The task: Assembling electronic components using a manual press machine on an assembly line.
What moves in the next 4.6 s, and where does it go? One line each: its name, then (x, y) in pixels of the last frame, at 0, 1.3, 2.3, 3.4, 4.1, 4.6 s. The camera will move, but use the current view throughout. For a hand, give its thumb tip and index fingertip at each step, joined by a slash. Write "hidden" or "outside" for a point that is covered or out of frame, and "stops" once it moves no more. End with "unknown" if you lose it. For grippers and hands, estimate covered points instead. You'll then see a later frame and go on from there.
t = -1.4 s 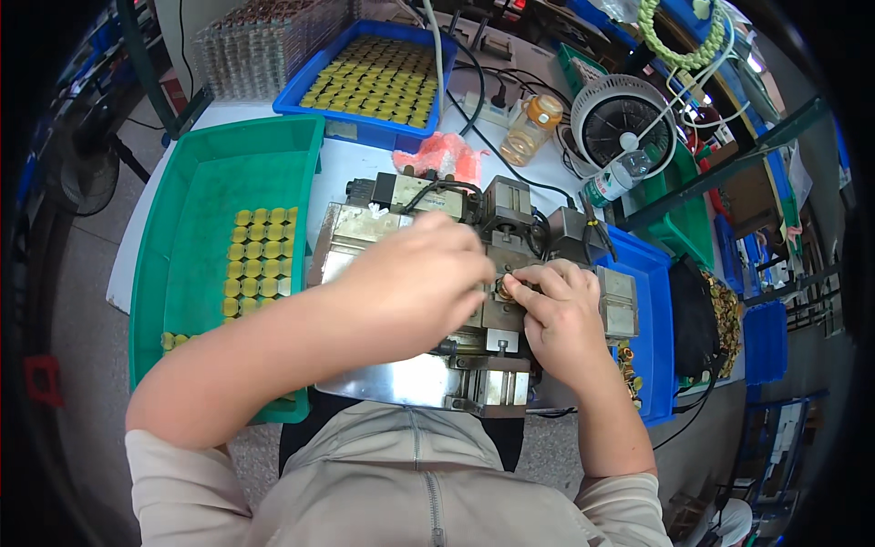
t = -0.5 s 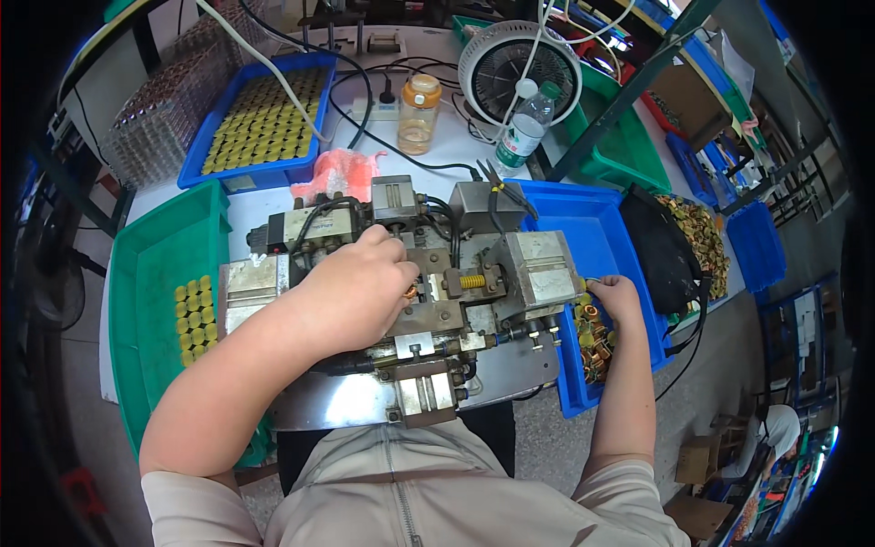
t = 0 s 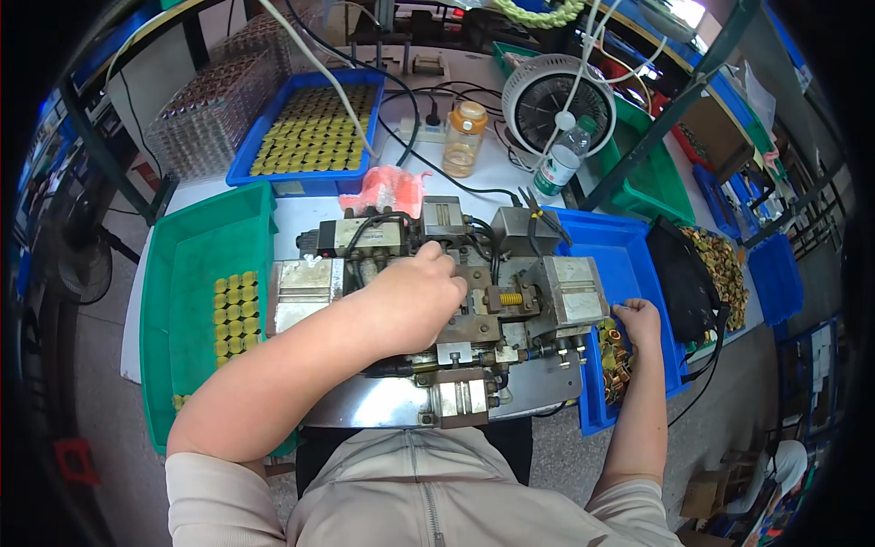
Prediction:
copper coil with yellow cap: hidden (465, 244) (219, 367) hidden hidden hidden
copper coil with yellow cap: (615, 312) (640, 299) (672, 284) (477, 279) (467, 287) (459, 293)
left hand: (438, 304)/(444, 291) (442, 263)/(451, 240) (218, 378)/(217, 368) (242, 374)/(236, 353) stops
right hand: (618, 309)/(623, 311) (637, 296)/(640, 291) (681, 286)/(674, 262) (478, 286)/(484, 283) (459, 293)/(474, 288) (471, 301)/(465, 285)

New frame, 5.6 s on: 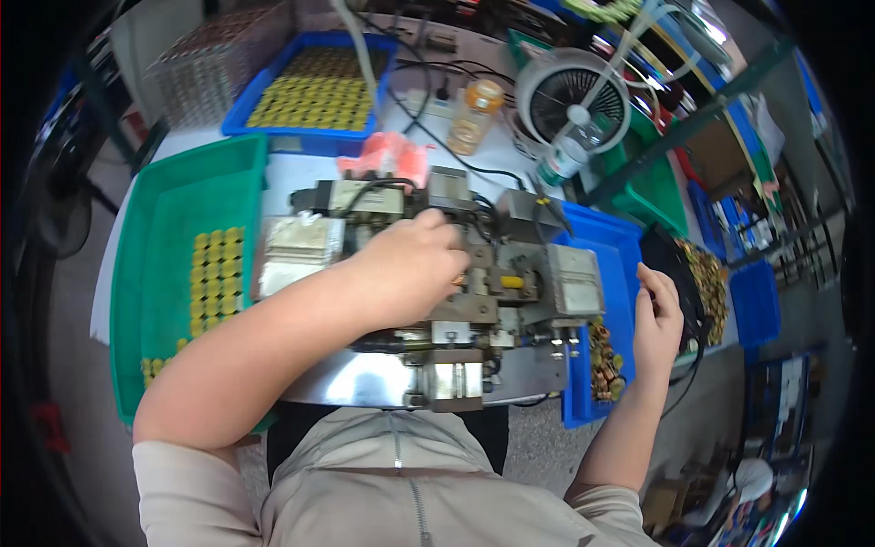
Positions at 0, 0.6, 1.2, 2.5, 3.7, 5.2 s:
copper coil with yellow cap: (458, 280) (459, 278) (465, 247) (187, 330) hidden hidden
copper coil with yellow cap: hidden (599, 331) (637, 324) (587, 273) (456, 265) (454, 280)
left hand: (445, 281)/(450, 265) (439, 278)/(447, 262) (439, 259)/(451, 238) (183, 338)/(189, 327) (213, 334)/(214, 319) (441, 281)/(445, 268)
right hand: (639, 296)/(634, 269) (597, 339)/(603, 332) (626, 317)/(632, 316) (613, 268)/(600, 262) (463, 273)/(470, 268) (610, 305)/(611, 305)

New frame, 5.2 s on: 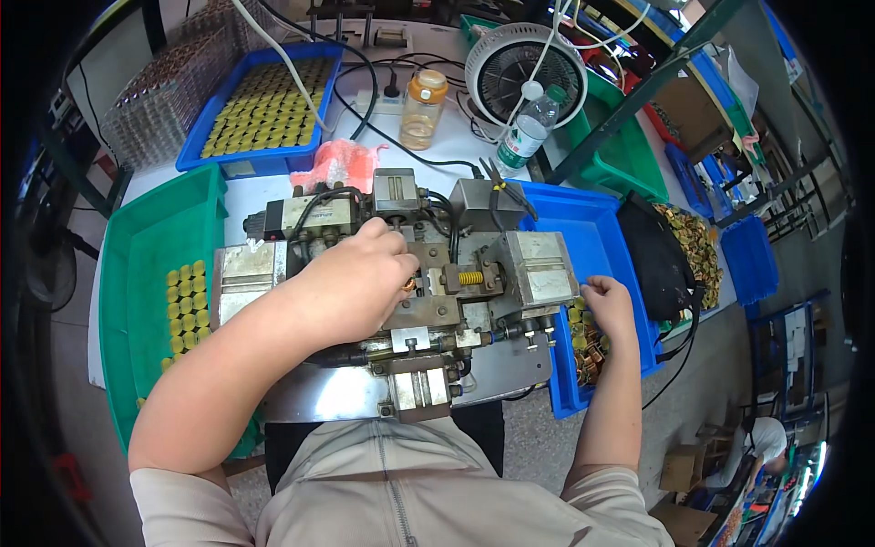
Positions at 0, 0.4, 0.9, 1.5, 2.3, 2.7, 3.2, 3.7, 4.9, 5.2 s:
copper coil with yellow cap: (409, 284) (413, 255) (144, 329) (170, 345) (153, 352) stops
copper coil with yellow cap: (585, 291) (578, 281) (587, 266) (605, 237) (435, 256) (420, 265) (413, 278) (401, 281) (380, 374) (377, 405)
left hand: (398, 287)/(401, 272) (395, 263)/(404, 240) (148, 338)/(148, 318) (171, 352)/(174, 339) (190, 369)/(185, 347) (197, 370)/(194, 349) (188, 373)/(184, 352) (288, 305)/(299, 274) (376, 422)/(354, 355) (373, 448)/(358, 384)
right hand: (593, 285)/(595, 285) (582, 279)/(581, 282) (648, 271)/(640, 255) (618, 249)/(594, 227) (432, 260)/(442, 263) (423, 268)/(435, 271) (437, 296)/(414, 277) (436, 298)/(407, 275) (376, 389)/(378, 355) (380, 415)/(379, 373)

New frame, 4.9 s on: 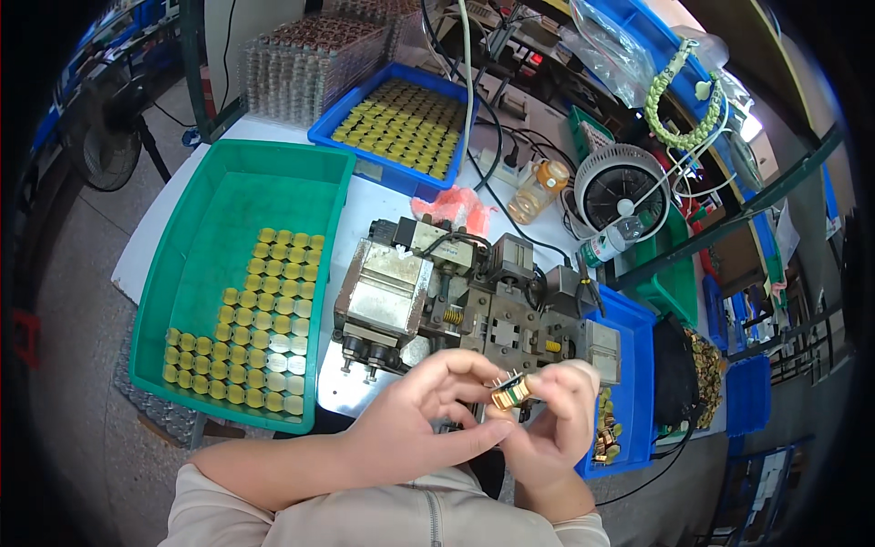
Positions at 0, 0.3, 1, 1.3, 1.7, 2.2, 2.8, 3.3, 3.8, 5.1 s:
copper coil with yellow cap: (510, 392) (500, 415) (487, 445) (485, 448) (485, 451) (485, 447) (485, 441) (486, 439) (483, 425) (481, 423)
left hand: (493, 429)/(495, 373) (479, 451)/(492, 396) (469, 461)/(492, 427) (466, 462)/(486, 433) (465, 462)/(486, 435) (465, 461)/(485, 433) (469, 455)/(488, 424) (468, 454)/(487, 425) (462, 444)/(480, 421) (459, 440)/(479, 425)
right hand: (489, 405)/(521, 377) (491, 426)/(520, 390) (478, 459)/(492, 429) (476, 462)/(492, 432) (475, 463)/(489, 434) (475, 460)/(491, 433) (474, 455)/(490, 426) (475, 455)/(491, 424) (483, 446)/(488, 404) (483, 436)/(496, 398)

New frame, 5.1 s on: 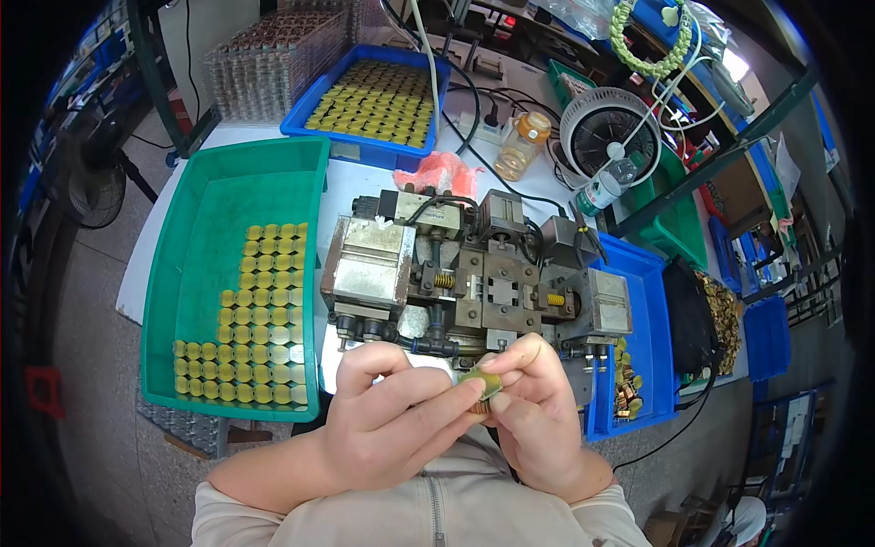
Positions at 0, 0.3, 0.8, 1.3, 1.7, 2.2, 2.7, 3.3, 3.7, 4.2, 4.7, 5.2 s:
copper coil with yellow cap: (480, 391) (480, 393) (457, 385) (476, 362) (474, 379) (405, 396) (413, 399) (420, 402) (412, 398) (218, 266) (225, 268) (235, 283)
left hand: (460, 411)/(476, 393) (462, 414)/(473, 386) (448, 406)/(453, 373) (455, 371)/(455, 359) (450, 403)/(448, 393) (397, 417)/(398, 399) (398, 416)/(397, 396) (405, 417)/(405, 397) (395, 417)/(396, 387) (215, 274)/(214, 264) (219, 267)/(219, 261) (234, 283)/(235, 279)
right hand: (485, 405)/(492, 362) (488, 411)/(491, 366) (461, 419)/(458, 367) (487, 344)/(469, 333) (485, 357)/(470, 342) (424, 402)/(420, 364) (430, 411)/(420, 373) (435, 409)/(425, 373) (434, 404)/(428, 359) (580, 359)/(583, 342) (612, 358)/(610, 349) (624, 354)/(623, 345)

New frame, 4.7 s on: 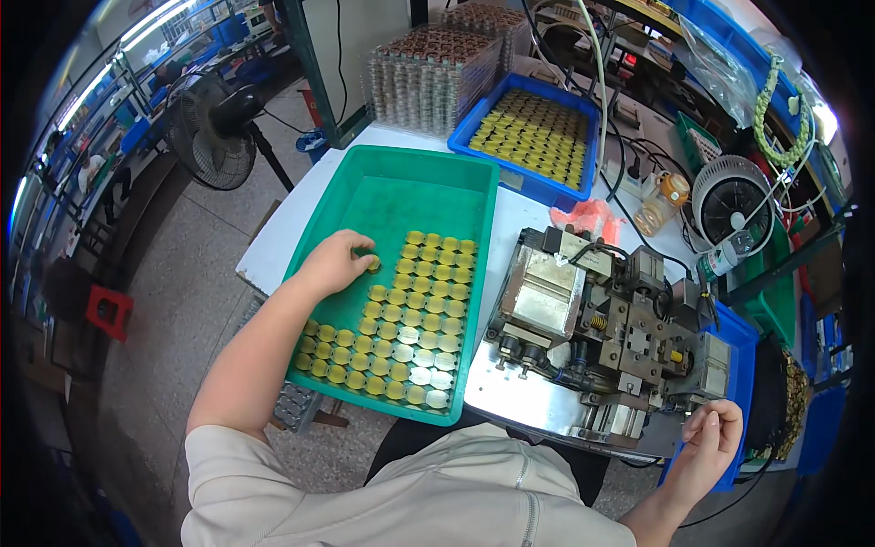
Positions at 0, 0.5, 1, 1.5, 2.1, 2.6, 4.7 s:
copper coil with yellow cap: (372, 263) (379, 279) hidden hidden hidden hidden (393, 275)
copper coil with yellow cap: hidden hidden hidden (702, 446) (704, 445) (747, 399) (645, 336)
left hand: (366, 260)/(366, 254) (379, 278)/(378, 275) (344, 247)/(345, 232) (357, 293)/(359, 277) (372, 302)/(376, 288) (389, 316)/(395, 302) (423, 334)/(431, 316)
right hand: (709, 413)/(710, 404) (718, 412)/(719, 403) (754, 432)/(749, 432) (705, 449)/(703, 449) (711, 445)/(710, 445) (753, 404)/(752, 389) (638, 332)/(650, 337)

